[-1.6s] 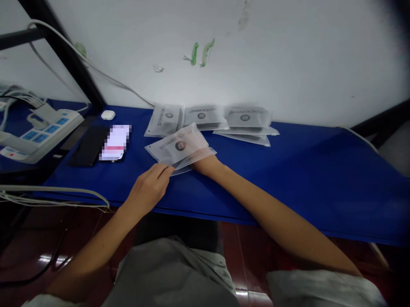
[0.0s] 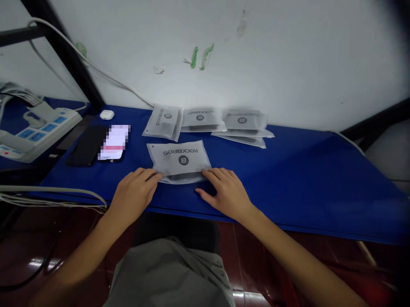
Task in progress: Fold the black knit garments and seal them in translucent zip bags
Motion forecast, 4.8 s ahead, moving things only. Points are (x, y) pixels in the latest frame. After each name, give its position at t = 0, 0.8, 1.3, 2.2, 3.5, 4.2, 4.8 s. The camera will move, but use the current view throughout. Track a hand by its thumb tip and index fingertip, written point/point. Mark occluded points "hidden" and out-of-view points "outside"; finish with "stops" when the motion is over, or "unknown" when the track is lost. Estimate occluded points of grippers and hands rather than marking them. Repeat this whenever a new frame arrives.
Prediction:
translucent zip bag with logo: (181, 162) (194, 162) (192, 156) (180, 161) (187, 163) (179, 158) (190, 166)
left hand: (155, 179)/(164, 175) (157, 156)/(160, 151) (153, 151)/(154, 147) (154, 154)/(157, 155) (165, 155)/(168, 157) (141, 146)/(145, 149) (149, 168)/(157, 168)
right hand: (198, 188)/(201, 175) (230, 159)/(228, 159) (220, 154)/(214, 140) (159, 151)/(158, 155) (180, 153)/(178, 158) (219, 146)/(213, 151) (230, 167)/(225, 169)

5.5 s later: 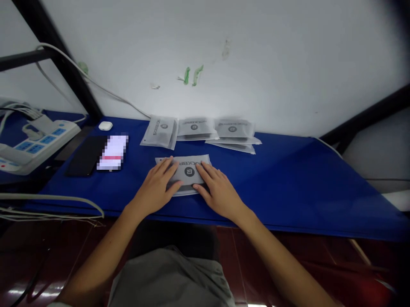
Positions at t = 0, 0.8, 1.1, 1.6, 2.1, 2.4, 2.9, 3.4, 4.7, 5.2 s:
translucent zip bag with logo: (185, 175) (185, 175) (185, 175) (185, 175) (181, 182) (184, 183) (180, 182) (179, 182) (160, 129) (161, 126)
left hand: (180, 181)/(180, 162) (174, 179)/(170, 162) (167, 170)/(162, 157) (159, 180)/(158, 184) (163, 185)/(158, 193) (156, 178)/(156, 174) (155, 185)/(158, 188) (153, 185)/(157, 189) (140, 133)/(143, 136) (143, 128)/(145, 130)
right hand: (195, 185)/(195, 165) (201, 180)/(204, 167) (204, 176)/(210, 166) (213, 169)/(211, 172) (211, 165)/(208, 165) (211, 175)/(216, 190) (200, 177)/(200, 185) (201, 177)/(200, 183) (179, 127)/(177, 130) (178, 124)/(177, 127)

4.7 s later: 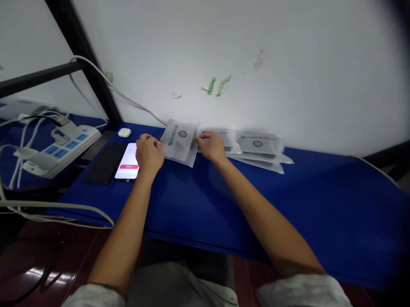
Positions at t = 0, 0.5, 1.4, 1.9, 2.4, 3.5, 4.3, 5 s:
translucent zip bag with logo: (221, 139) (221, 139) (221, 139) (221, 139) (221, 139) (221, 139) (217, 140) (228, 176)
left hand: (158, 143)/(161, 146) (160, 137)/(162, 140) (198, 181)/(199, 171) (199, 194)/(201, 181) (198, 194)/(199, 181) (197, 193)/(199, 181) (198, 193)/(199, 181) (192, 187)/(194, 175)
right hand: (197, 138)/(196, 141) (196, 134)/(194, 137) (214, 179)/(214, 166) (217, 191)/(217, 178) (218, 191)/(216, 178) (230, 177)/(227, 167) (239, 154)/(233, 154) (238, 207)/(233, 210)

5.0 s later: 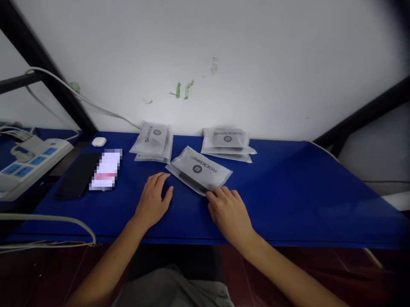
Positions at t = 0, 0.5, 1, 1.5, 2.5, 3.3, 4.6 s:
translucent zip bag with logo: (198, 171) (185, 183) (182, 195) (176, 185) (175, 183) (172, 183) (180, 181)
left hand: (170, 186)/(171, 174) (161, 184)/(162, 176) (165, 189)/(167, 182) (172, 196)/(172, 181) (174, 196)/(172, 178) (201, 202)/(200, 203) (167, 199)/(170, 198)
right hand: (213, 199)/(210, 202) (202, 211)/(198, 214) (213, 215)/(207, 216) (198, 210)/(193, 203) (207, 198)/(201, 198) (208, 201)/(201, 200) (217, 196)/(207, 196)

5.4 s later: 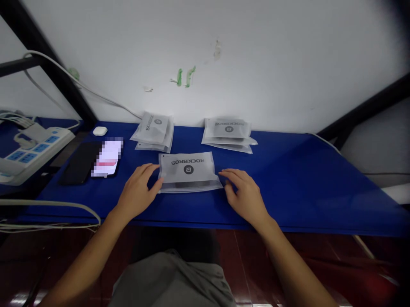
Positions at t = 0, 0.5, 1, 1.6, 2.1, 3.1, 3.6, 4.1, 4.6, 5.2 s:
translucent zip bag with logo: (188, 171) (190, 173) (192, 168) (191, 168) (189, 168) (138, 184) (119, 174) (116, 176) stops
black knit garment: hidden hidden hidden hidden hidden (204, 180) (203, 180) (195, 179) (186, 176) (183, 171)
left hand: (161, 178)/(160, 167) (179, 167)/(172, 156) (178, 166)/(173, 171) (172, 174)/(175, 173) (171, 172)/(172, 174) (106, 195)/(107, 194) (89, 177)/(90, 175) (177, 185)/(176, 172) (178, 180)/(180, 170) (172, 178)/(182, 174)
right hand: (228, 182)/(218, 176) (206, 194)/(202, 191) (210, 176)/(205, 176) (208, 169)/(208, 173) (207, 168)/(205, 172) (223, 169)/(221, 168) (222, 169)/(220, 169) (207, 171)/(208, 172) (206, 177)/(199, 166) (200, 170)/(196, 162)

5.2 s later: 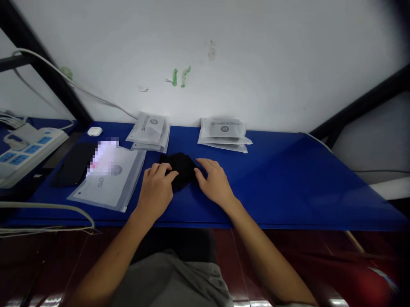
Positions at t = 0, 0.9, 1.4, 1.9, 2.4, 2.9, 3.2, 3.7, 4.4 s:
black knit garment: (179, 171) (180, 172) (181, 172) (189, 163) (192, 172) (191, 177) stops
left hand: (168, 178)/(178, 174) (163, 178)/(165, 169) (160, 179)/(162, 171) (145, 157)/(149, 152) (163, 162)/(164, 154) (170, 172)/(169, 168) (166, 168)/(165, 160) (166, 171)/(166, 164) (153, 183)/(158, 183)
right hand: (196, 169)/(192, 162) (201, 172)/(198, 174) (206, 177)/(204, 177) (232, 161)/(225, 159) (221, 162)/(220, 156) (213, 172)/(212, 165) (218, 172)/(217, 167) (220, 174)/(220, 169) (227, 181)/(221, 179)

